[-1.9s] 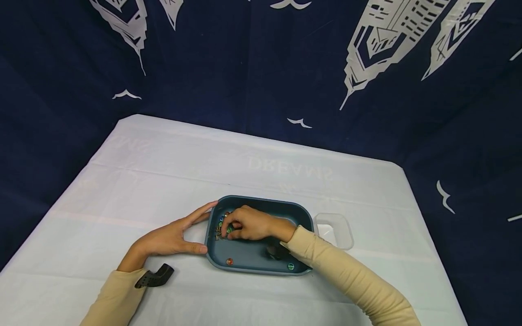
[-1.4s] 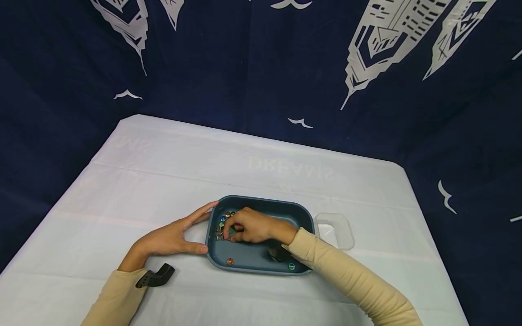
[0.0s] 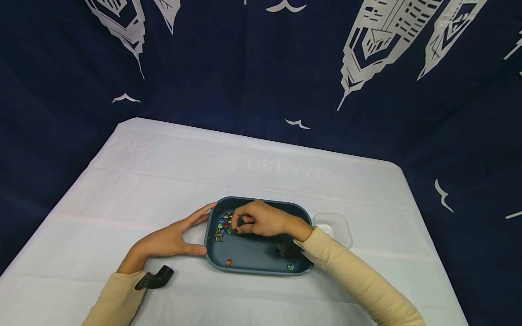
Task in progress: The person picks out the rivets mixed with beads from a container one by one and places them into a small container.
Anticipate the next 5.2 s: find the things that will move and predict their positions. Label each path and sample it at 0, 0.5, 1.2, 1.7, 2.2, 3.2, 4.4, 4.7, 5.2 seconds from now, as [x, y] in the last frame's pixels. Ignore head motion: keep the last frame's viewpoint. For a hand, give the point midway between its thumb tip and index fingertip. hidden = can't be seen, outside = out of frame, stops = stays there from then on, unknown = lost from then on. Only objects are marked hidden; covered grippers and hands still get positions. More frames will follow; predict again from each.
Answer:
small metal rivet: [237, 230] [242, 227] [254, 224] [262, 222] [270, 223] [304, 222] [325, 226] [329, 227] hidden
right hand: [240, 231] [247, 228] [259, 225] [267, 223] [276, 225] [310, 223] [332, 228] stops

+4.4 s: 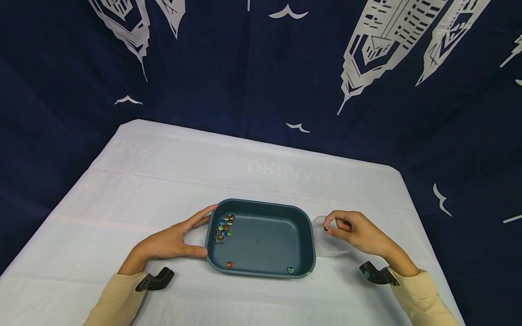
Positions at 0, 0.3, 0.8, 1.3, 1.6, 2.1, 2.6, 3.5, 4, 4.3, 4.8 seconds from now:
right hand: [332, 230] [334, 231] [335, 231] [333, 231] [330, 231] [323, 230] [318, 230] [305, 231] [300, 231] [297, 230] [287, 229]

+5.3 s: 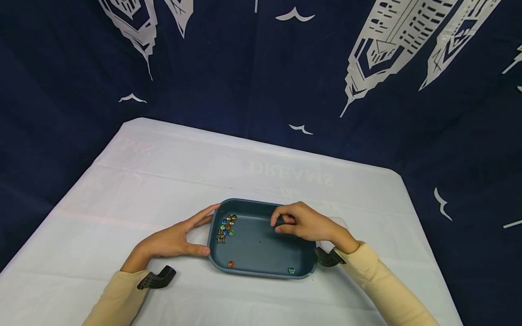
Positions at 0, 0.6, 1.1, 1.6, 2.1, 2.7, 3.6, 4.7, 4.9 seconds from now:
right hand: [279, 229] [262, 232] [252, 234] [241, 235] [232, 238] [228, 240] [229, 244] [231, 241] [234, 237]

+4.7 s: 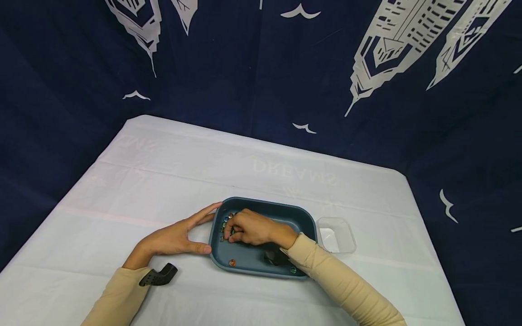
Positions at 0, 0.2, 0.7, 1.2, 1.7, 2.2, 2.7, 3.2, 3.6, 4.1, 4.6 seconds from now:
small metal rivet: [228, 240] [232, 236] [236, 233] [244, 232] [250, 232] [257, 229] [267, 229] [279, 227] [289, 227] [300, 227] [310, 227]
right hand: [232, 240] [236, 236] [241, 232] [248, 232] [255, 232] [261, 230] [273, 230] [284, 228] [294, 228] [305, 228] [316, 229]

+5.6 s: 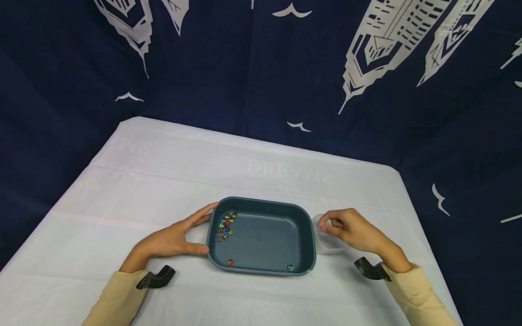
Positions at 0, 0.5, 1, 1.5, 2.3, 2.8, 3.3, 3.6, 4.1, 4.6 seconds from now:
right hand: [325, 229] [330, 229] [329, 228] [326, 225] [317, 224] [304, 225] [287, 226] [278, 226] [268, 225] [259, 225]

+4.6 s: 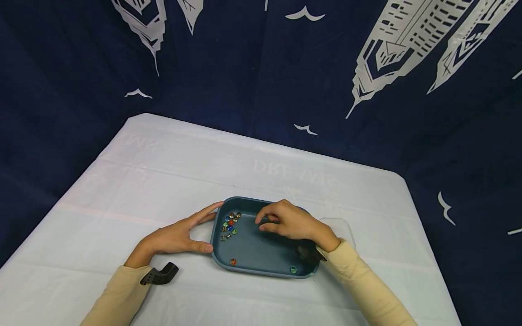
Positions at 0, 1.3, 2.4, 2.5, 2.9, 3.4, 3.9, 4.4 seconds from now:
small metal rivet: hidden hidden hidden hidden [228, 238] [230, 238] [233, 235] [238, 233]
right hand: [263, 226] [236, 233] [232, 237] [232, 237] [234, 239] [234, 239] [238, 236] [243, 233]

